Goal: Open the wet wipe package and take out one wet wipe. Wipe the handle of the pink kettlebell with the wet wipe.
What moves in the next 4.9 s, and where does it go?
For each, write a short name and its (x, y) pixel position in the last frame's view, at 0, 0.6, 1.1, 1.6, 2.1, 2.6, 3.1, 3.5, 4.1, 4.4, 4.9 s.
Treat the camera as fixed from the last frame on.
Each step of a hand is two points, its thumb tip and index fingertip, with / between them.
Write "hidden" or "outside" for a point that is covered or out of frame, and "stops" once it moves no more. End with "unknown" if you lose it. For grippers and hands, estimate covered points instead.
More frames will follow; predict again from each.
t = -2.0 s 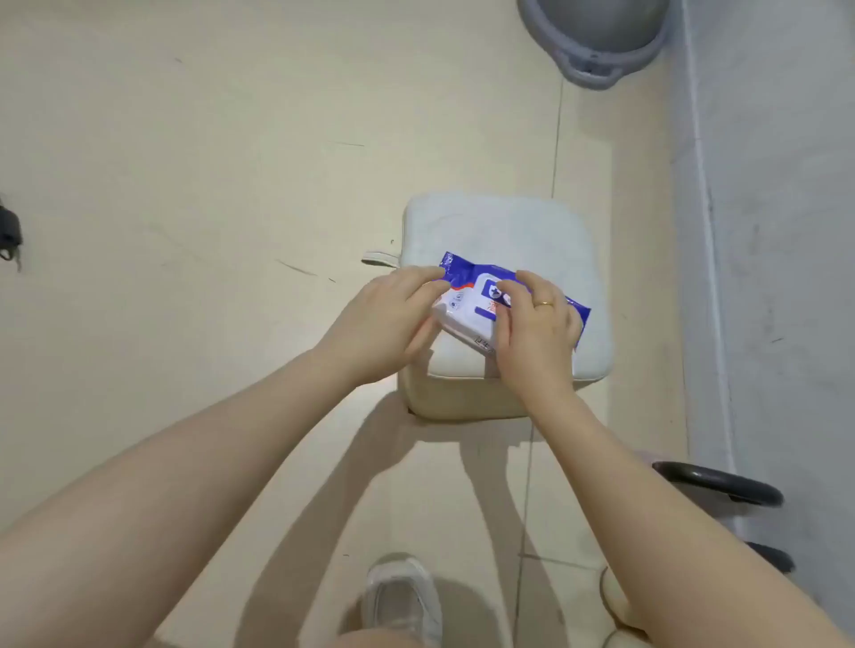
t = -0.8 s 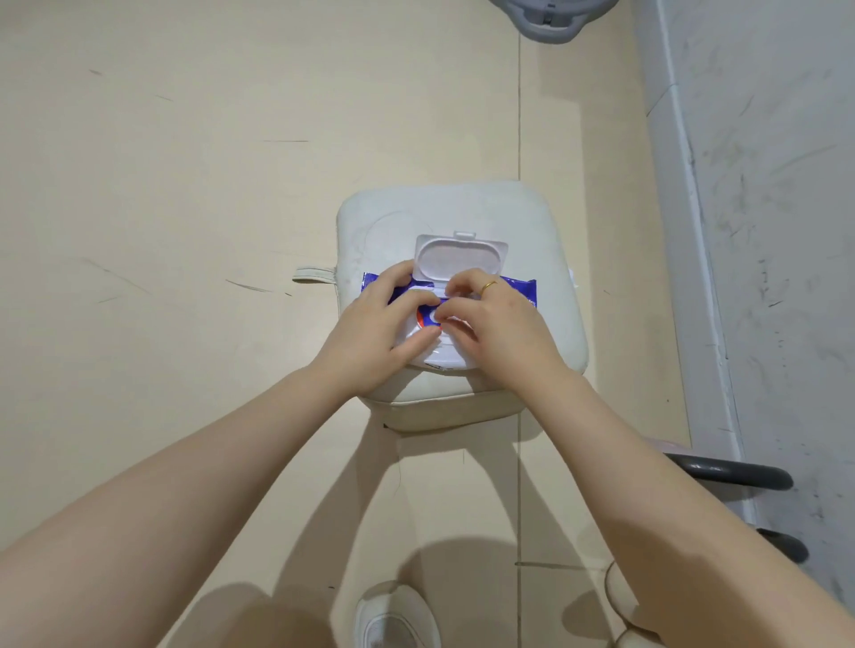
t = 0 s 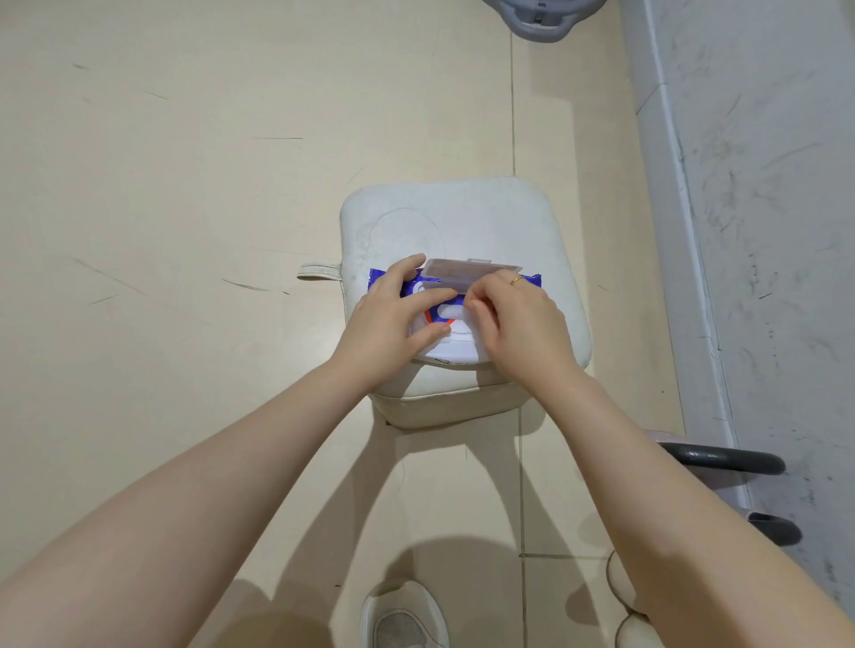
white wet wipe: (452, 311) (455, 314) (537, 310) (518, 458) (690, 585) (716, 573) (707, 504) (799, 455) (717, 456) (705, 445) hidden
pink kettlebell with black handle: (705, 462) (705, 462) (705, 462) (705, 462) (705, 462) (705, 462) (705, 462) (680, 455) (658, 455) (660, 455) (672, 457)
left hand: (447, 322)/(452, 294) (441, 323)/(447, 305) (437, 320)/(438, 298) (434, 371)/(448, 352) (657, 584)/(634, 575) (728, 517)/(714, 526) (685, 486)/(667, 475) (665, 430)/(691, 438) (670, 468)/(676, 448) stops
right hand: (478, 292)/(473, 299) (478, 302)/(472, 312) (612, 284)/(600, 281) (544, 408)/(546, 432) (730, 541)/(695, 536) (698, 531)/(694, 536) (740, 491)/(722, 486) (763, 453)/(731, 448) (717, 472)/(717, 439) (718, 471)/(714, 439) (748, 464)/(741, 438)

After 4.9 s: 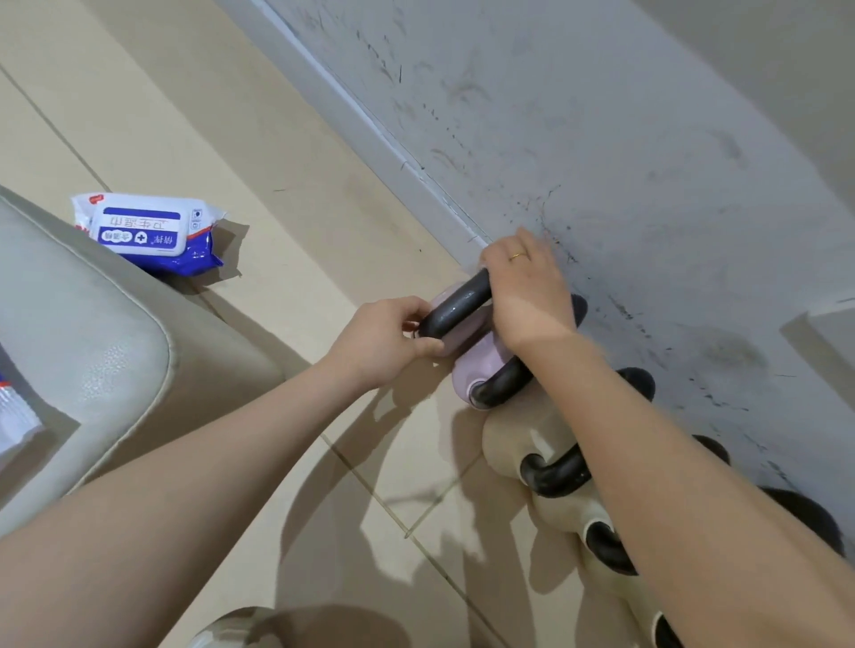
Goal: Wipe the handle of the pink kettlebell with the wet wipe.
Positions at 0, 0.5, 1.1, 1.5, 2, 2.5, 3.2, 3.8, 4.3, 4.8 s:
white wet wipe: hidden hidden hidden (514, 297) (484, 265) (466, 294) (474, 289) (457, 325) (479, 283) (487, 265)
pink kettlebell with black handle: (461, 314) (463, 312) (446, 317) (441, 322) (472, 285) (454, 302) (442, 298) (461, 292) (478, 278) (450, 301)
left hand: (440, 342)/(440, 318) (475, 313)/(459, 317) (427, 361)/(433, 337) (447, 335)/(441, 338) (459, 302)/(459, 316) (406, 297)/(418, 289) (350, 268)/(393, 292) (342, 278)/(385, 303) (460, 312)/(462, 305) (457, 356)/(441, 349)
right hand: (505, 275)/(485, 252) (479, 313)/(464, 264) (499, 303)/(474, 255) (455, 335)/(436, 294) (465, 330)/(461, 254) (480, 320)/(484, 304) (426, 316)/(455, 265) (427, 351)/(437, 347) (460, 279)/(489, 275) (474, 254)/(489, 249)

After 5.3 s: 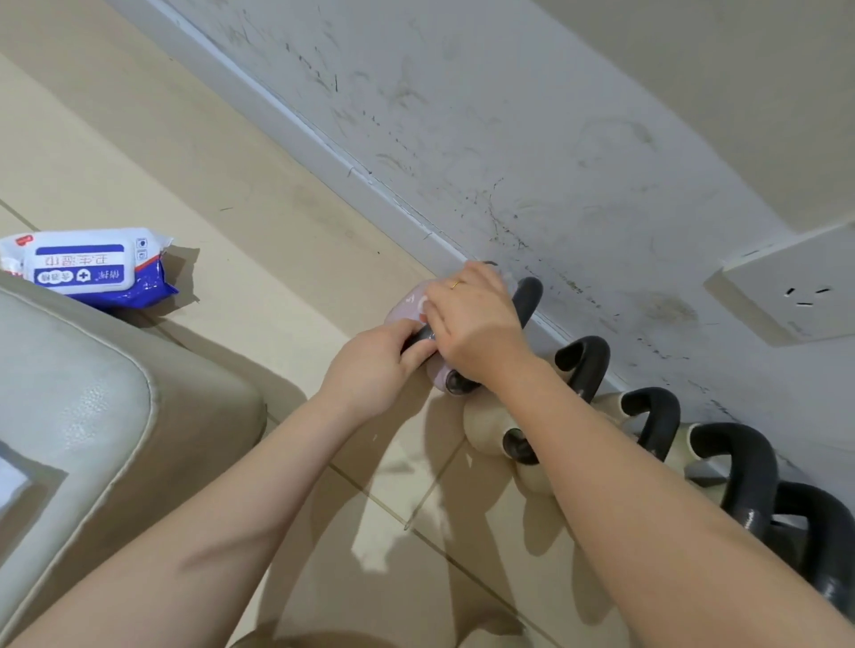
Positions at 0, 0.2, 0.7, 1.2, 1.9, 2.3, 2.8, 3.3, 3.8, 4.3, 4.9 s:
white wet wipe: (505, 281) (439, 291) (630, 302) (487, 330) (473, 355) (485, 353) (512, 323) (480, 341) (476, 345) (448, 384) (488, 329)
pink kettlebell with black handle: (419, 314) (448, 303) (443, 298) stops
pink kettlebell with black handle: (484, 345) (484, 345) (484, 345) (499, 348) (497, 343) (487, 347) (497, 342) (468, 369) (476, 363) (516, 335) (506, 338)
left hand: (433, 332)/(420, 343) (437, 311)/(425, 329) (479, 345)/(484, 312) (476, 369)/(467, 356) (479, 373)/(472, 355) (477, 379)/(471, 362) (495, 372)/(465, 379) (449, 401)/(435, 402) (480, 390)/(464, 387) (445, 338)/(470, 340) (409, 333)/(448, 343)
right hand: (434, 295)/(436, 311) (452, 274)/(422, 289) (693, 291)/(677, 256) (501, 334)/(501, 333) (483, 341)/(468, 321) (506, 332)/(480, 305) (527, 316)/(501, 302) (496, 340)/(474, 331) (500, 349)/(482, 332) (452, 373)/(453, 314) (457, 350)/(505, 309)

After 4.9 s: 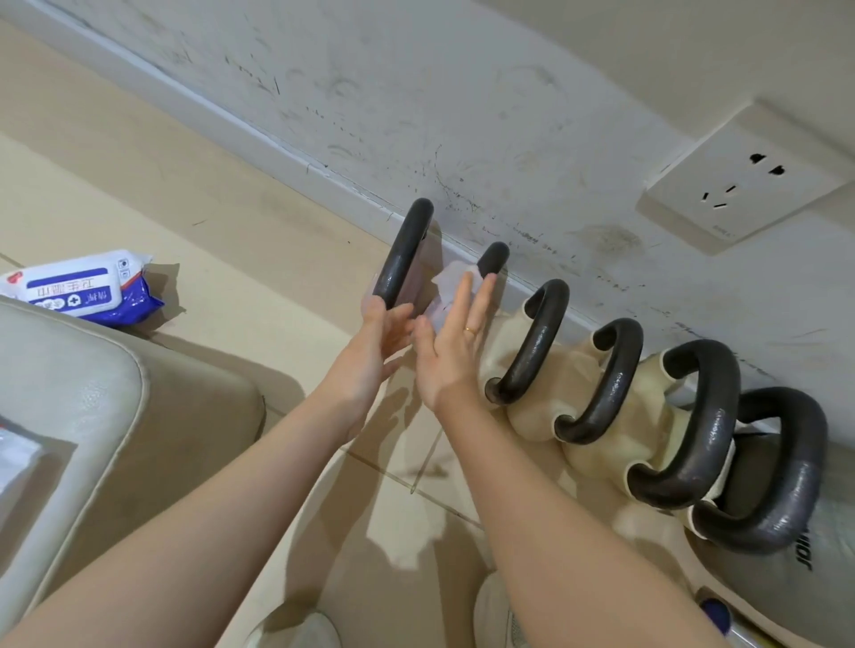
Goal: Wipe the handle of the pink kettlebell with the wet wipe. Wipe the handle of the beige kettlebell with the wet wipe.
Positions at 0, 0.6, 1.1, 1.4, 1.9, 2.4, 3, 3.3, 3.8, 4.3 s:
white wet wipe: (452, 287) (431, 331) (427, 312) (417, 317) (456, 271) (472, 262) (508, 244) (542, 316) (524, 342) (537, 301)
pink kettlebell with black handle: (468, 291) (460, 301) (463, 296) (465, 300) (447, 315) (454, 309) (460, 291) stops
beige kettlebell with black handle: (516, 347) (516, 347) (516, 347) (516, 347) (516, 347) (516, 347) (516, 347) (551, 354) (560, 349) (579, 367)
left hand: (375, 298)/(417, 306) (389, 302)/(425, 312) (370, 297)/(415, 317) (380, 300)/(429, 318) (387, 295)/(425, 307) (448, 317)/(439, 334) (457, 327)/(454, 314) (537, 374)/(514, 361) (548, 382)/(517, 383) (544, 381)/(517, 386)
right hand: (426, 311)/(465, 267) (415, 342)/(418, 322) (422, 308)/(427, 314) (411, 325)/(409, 308) (477, 261)/(480, 240) (481, 276)/(489, 252) (531, 244)/(522, 224) (546, 341)/(534, 308) (542, 343)/(520, 338) (582, 313)/(534, 281)

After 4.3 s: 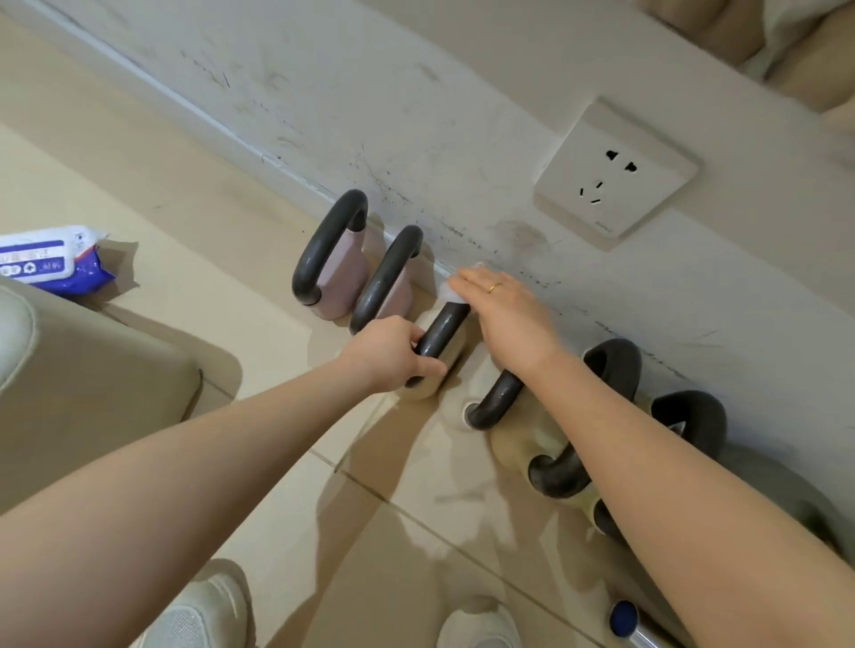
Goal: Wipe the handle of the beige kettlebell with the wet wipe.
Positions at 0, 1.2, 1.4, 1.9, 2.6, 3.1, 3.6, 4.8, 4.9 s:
white wet wipe: (453, 290) (454, 281) (486, 280) (471, 321) (446, 302) (444, 317) (441, 332) (450, 287) (444, 289)
beige kettlebell with black handle: (436, 342) (435, 348) (440, 343) (438, 341) (415, 328) (427, 319) (418, 332) (420, 341) (418, 343)
left hand: (448, 366)/(416, 367) (448, 361)/(424, 354) (449, 364)/(426, 362) (446, 367)/(423, 365) (414, 365)/(411, 344) (386, 268)/(407, 306) (397, 297)/(420, 337) (427, 277)/(449, 312) (446, 301)/(450, 328)
right hand: (495, 304)/(451, 270) (482, 310)/(453, 260) (482, 284)/(466, 277) (488, 292)/(451, 303) (419, 311)/(465, 281) (413, 371)/(407, 359) (413, 376)/(423, 324) (459, 286)/(441, 276) (451, 284)/(437, 279)

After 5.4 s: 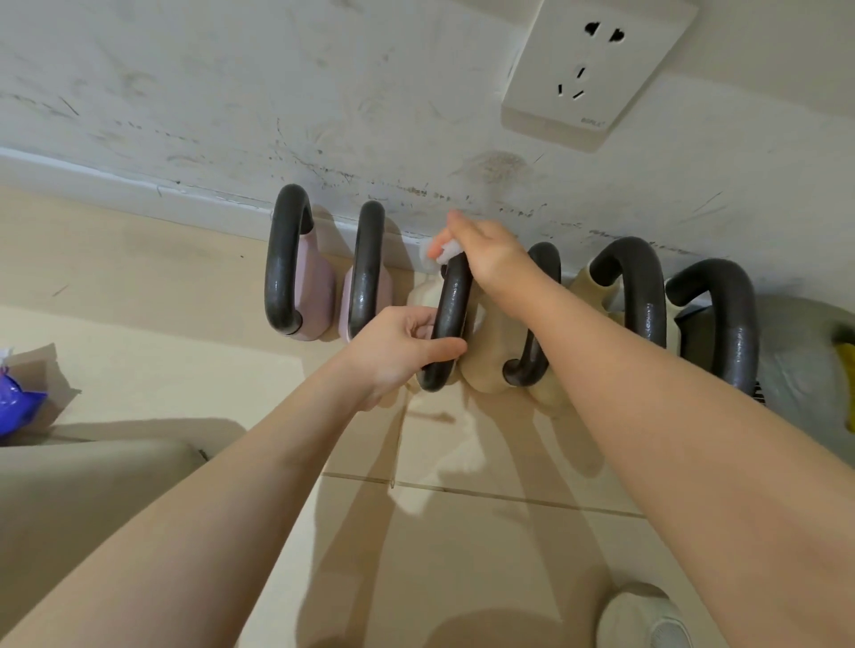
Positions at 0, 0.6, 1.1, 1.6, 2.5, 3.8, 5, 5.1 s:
white wet wipe: (449, 250) (467, 296) (491, 362) (575, 339) (609, 359) (667, 320) (561, 320) (543, 320)
beige kettlebell with black handle: (444, 321) (439, 311) (447, 309) (449, 296) stops
left hand: (463, 347)/(459, 348) (459, 315)/(462, 326) (458, 309)/(467, 301) (538, 318)/(531, 334) (538, 316)/(532, 294) (522, 246)/(540, 283) (542, 288)/(535, 291) (541, 289)/(534, 289)
right hand: (451, 210)/(427, 255) (470, 282)/(434, 295) (500, 352)/(495, 362) (588, 307)/(601, 336) (600, 318)/(606, 335) (707, 268)/(707, 260) (578, 297)/(551, 310) (562, 300)/(562, 307)

